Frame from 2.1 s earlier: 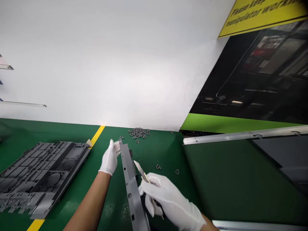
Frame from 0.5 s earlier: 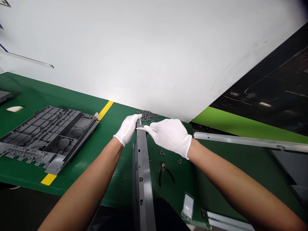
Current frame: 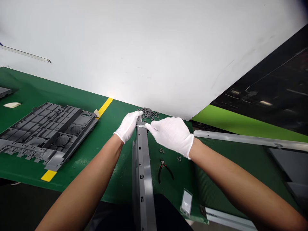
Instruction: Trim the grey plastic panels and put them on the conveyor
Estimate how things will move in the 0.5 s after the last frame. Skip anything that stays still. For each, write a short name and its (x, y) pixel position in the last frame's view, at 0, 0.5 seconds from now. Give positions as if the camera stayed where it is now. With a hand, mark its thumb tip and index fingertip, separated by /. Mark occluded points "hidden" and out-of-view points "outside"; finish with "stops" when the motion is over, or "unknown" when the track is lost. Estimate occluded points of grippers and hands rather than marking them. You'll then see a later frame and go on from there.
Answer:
slim metal trimming knife: (144, 126) (144, 133)
right hand: (148, 125)/(159, 134) (146, 132)/(158, 138)

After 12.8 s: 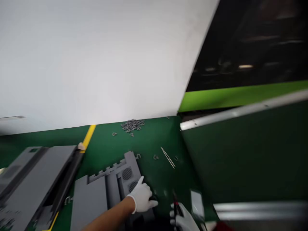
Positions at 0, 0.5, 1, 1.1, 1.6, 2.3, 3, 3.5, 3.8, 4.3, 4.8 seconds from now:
grey plastic panel with vents: (110, 196) (114, 190) (130, 189) (130, 193) (128, 193) (128, 190) (127, 185) (126, 185) (126, 183) (127, 180) (126, 180)
red and black cutting pliers: (177, 207) (178, 212) (185, 205) (184, 215) outside (185, 230) (183, 228) (182, 227) (182, 221) (179, 215) (178, 211)
left hand: (159, 202)/(152, 199) (160, 198)/(150, 193) (158, 167)/(163, 169) (163, 177)/(165, 183) (169, 187)/(167, 191) (168, 187)/(166, 192) (165, 187)/(164, 191) (164, 187)/(164, 191) (165, 187)/(164, 190) (166, 184)/(164, 188) (164, 180)/(165, 185)
right hand: (171, 215)/(170, 208) outside/(173, 216) (193, 228)/(180, 199) outside/(180, 208) outside/(183, 225) outside outside outside outside (179, 218)/(185, 226) (183, 217)/(184, 222)

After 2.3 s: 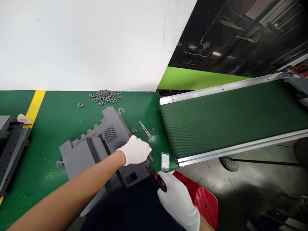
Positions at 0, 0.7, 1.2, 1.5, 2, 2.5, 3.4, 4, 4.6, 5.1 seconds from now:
grey plastic panel with vents: (102, 160) (101, 156) (100, 156) (99, 155) (101, 152) (99, 152) (99, 150) (96, 158) (108, 156) (105, 157)
red and black cutting pliers: (157, 177) (155, 176) (155, 176) (154, 172) (152, 169) (151, 167) (149, 166) (149, 164) (152, 165) (152, 161)
left hand: (145, 151)/(142, 155) (143, 151)/(141, 155) (142, 151)/(141, 154) (142, 151)/(141, 154) (143, 148)/(142, 152) (142, 146)/(142, 150) (147, 149)/(145, 153) (152, 153)/(144, 155) (121, 106)/(121, 112) (135, 123)/(129, 124)
right hand: (166, 189)/(159, 184) (164, 188)/(158, 182) (164, 187)/(157, 181) (162, 178)/(158, 180) (152, 171)/(156, 175) (155, 170)/(156, 172) (152, 170)/(154, 172) (151, 168)/(151, 168) (151, 167)/(152, 171) (151, 163)/(152, 167)

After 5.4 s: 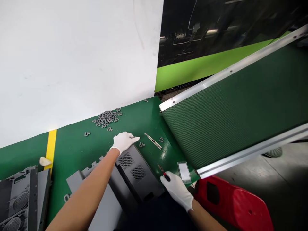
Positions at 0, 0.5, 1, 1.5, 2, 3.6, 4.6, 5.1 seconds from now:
grey plastic panel with vents: (116, 186) (117, 189) (116, 191) (115, 192) (114, 193) (119, 185) (61, 201) hidden
red and black cutting pliers: (164, 173) (142, 154) (140, 155) (139, 155) (138, 153) (163, 166) (171, 177) (168, 172)
left hand: (140, 137)/(134, 141) (136, 139)/(134, 145) (137, 140)/(135, 146) (135, 141)/(134, 147) (132, 137)/(132, 143) (116, 127)/(111, 126) (79, 178)/(70, 175) unknown
right hand: (162, 176)/(165, 182) (141, 158)/(146, 161) (138, 158)/(144, 160) (137, 156)/(143, 160) (135, 153)/(141, 157) (161, 161)/(162, 172) (170, 167)/(169, 179) (167, 166)/(166, 178)

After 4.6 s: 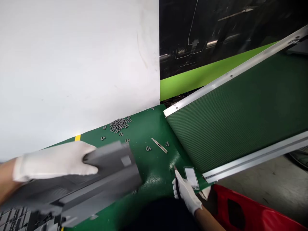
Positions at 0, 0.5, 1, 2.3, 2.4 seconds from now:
grey plastic panel with vents: (84, 183) hidden hidden (119, 186) (119, 185)
red and black cutting pliers: (176, 180) (173, 174) (161, 175) stops
right hand: (176, 170)/(174, 182) (172, 168)/(172, 180) (160, 174)/(165, 183) (155, 175)/(161, 183) (155, 174)/(161, 182)

